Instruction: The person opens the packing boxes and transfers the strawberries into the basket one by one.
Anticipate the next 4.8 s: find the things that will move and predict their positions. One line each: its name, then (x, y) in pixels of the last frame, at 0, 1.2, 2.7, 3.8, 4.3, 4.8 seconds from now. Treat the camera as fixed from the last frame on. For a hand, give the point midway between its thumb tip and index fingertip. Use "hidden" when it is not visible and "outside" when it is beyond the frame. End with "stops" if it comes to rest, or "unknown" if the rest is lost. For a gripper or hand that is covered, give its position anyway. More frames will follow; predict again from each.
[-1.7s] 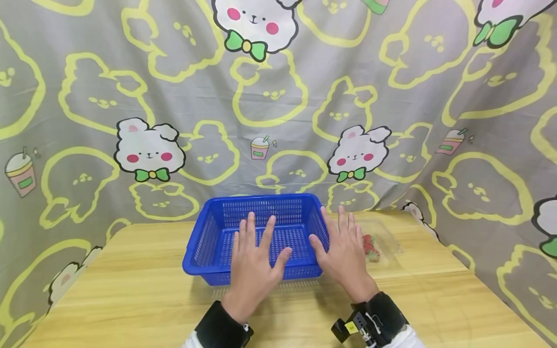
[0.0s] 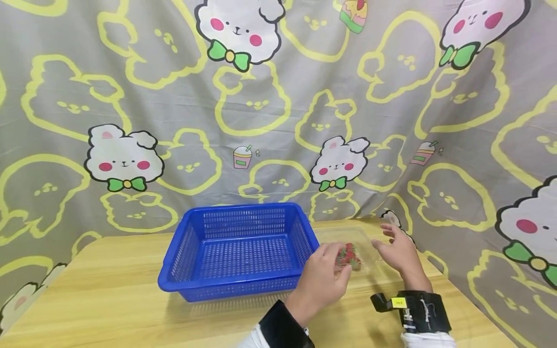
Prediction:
left hand: (350, 257) (352, 266) (348, 272) (353, 282) (352, 281) (350, 289)
right hand: (379, 233) (367, 253) (367, 251) (364, 249) (365, 247) (372, 236)

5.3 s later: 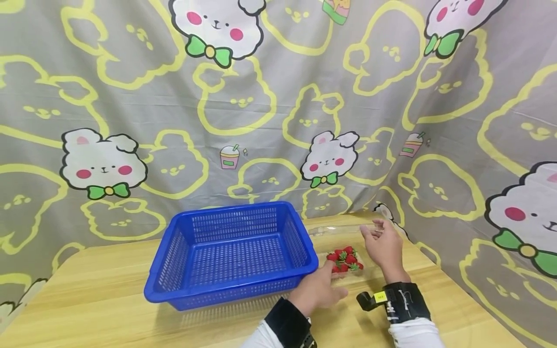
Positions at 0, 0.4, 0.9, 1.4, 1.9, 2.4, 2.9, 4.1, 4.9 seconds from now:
left hand: (344, 278) (350, 284) (350, 287) (351, 286) (354, 291) (303, 255) (219, 231) (161, 261) (161, 262)
right hand: (371, 224) (374, 214) (370, 215) (366, 215) (358, 218) (349, 227) (340, 237) (332, 271) (329, 272)

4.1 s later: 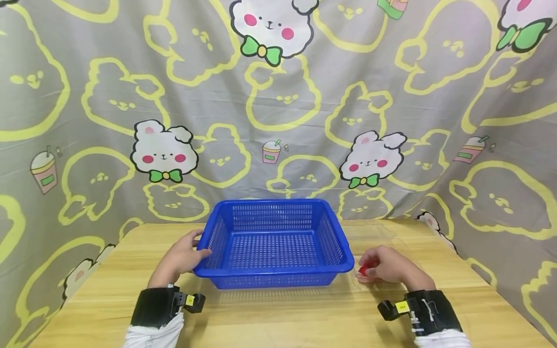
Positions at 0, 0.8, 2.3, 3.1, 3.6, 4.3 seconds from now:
red strawberry: (365, 270) (364, 268) (363, 264) (362, 261) stops
right hand: (367, 275) (363, 276) (363, 267) (363, 262) stops

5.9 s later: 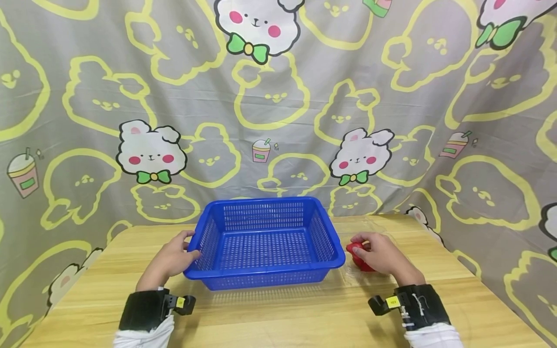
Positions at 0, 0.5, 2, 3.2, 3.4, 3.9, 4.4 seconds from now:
red strawberry: (353, 248) (353, 246) (352, 242) (351, 237) (351, 235) (348, 235) (346, 235)
right hand: (354, 249) (354, 247) (353, 243) (352, 236) (351, 235) (349, 235) (346, 235)

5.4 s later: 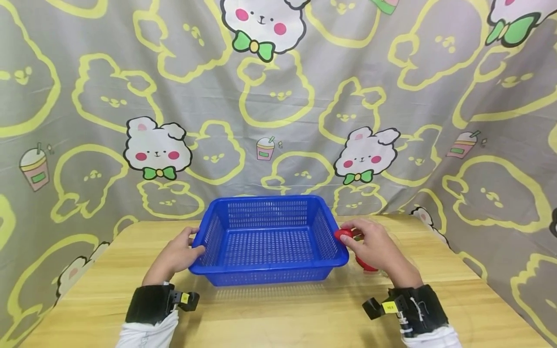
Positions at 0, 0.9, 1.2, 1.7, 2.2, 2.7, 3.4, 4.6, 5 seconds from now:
red strawberry: (344, 235) (335, 237) (330, 238) (326, 239) (293, 241) (261, 243) stops
right hand: (343, 236) (334, 239) (329, 241) (325, 243) (325, 242) (330, 239) (339, 234) (359, 236) (364, 240)

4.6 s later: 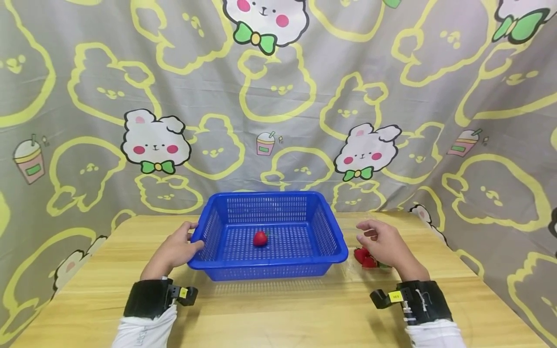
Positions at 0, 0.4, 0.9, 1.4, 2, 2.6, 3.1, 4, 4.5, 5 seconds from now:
right hand: (359, 234) (364, 237) (367, 245) (368, 259) (369, 264) (371, 267) (369, 264) (370, 267) (369, 266) (369, 261)

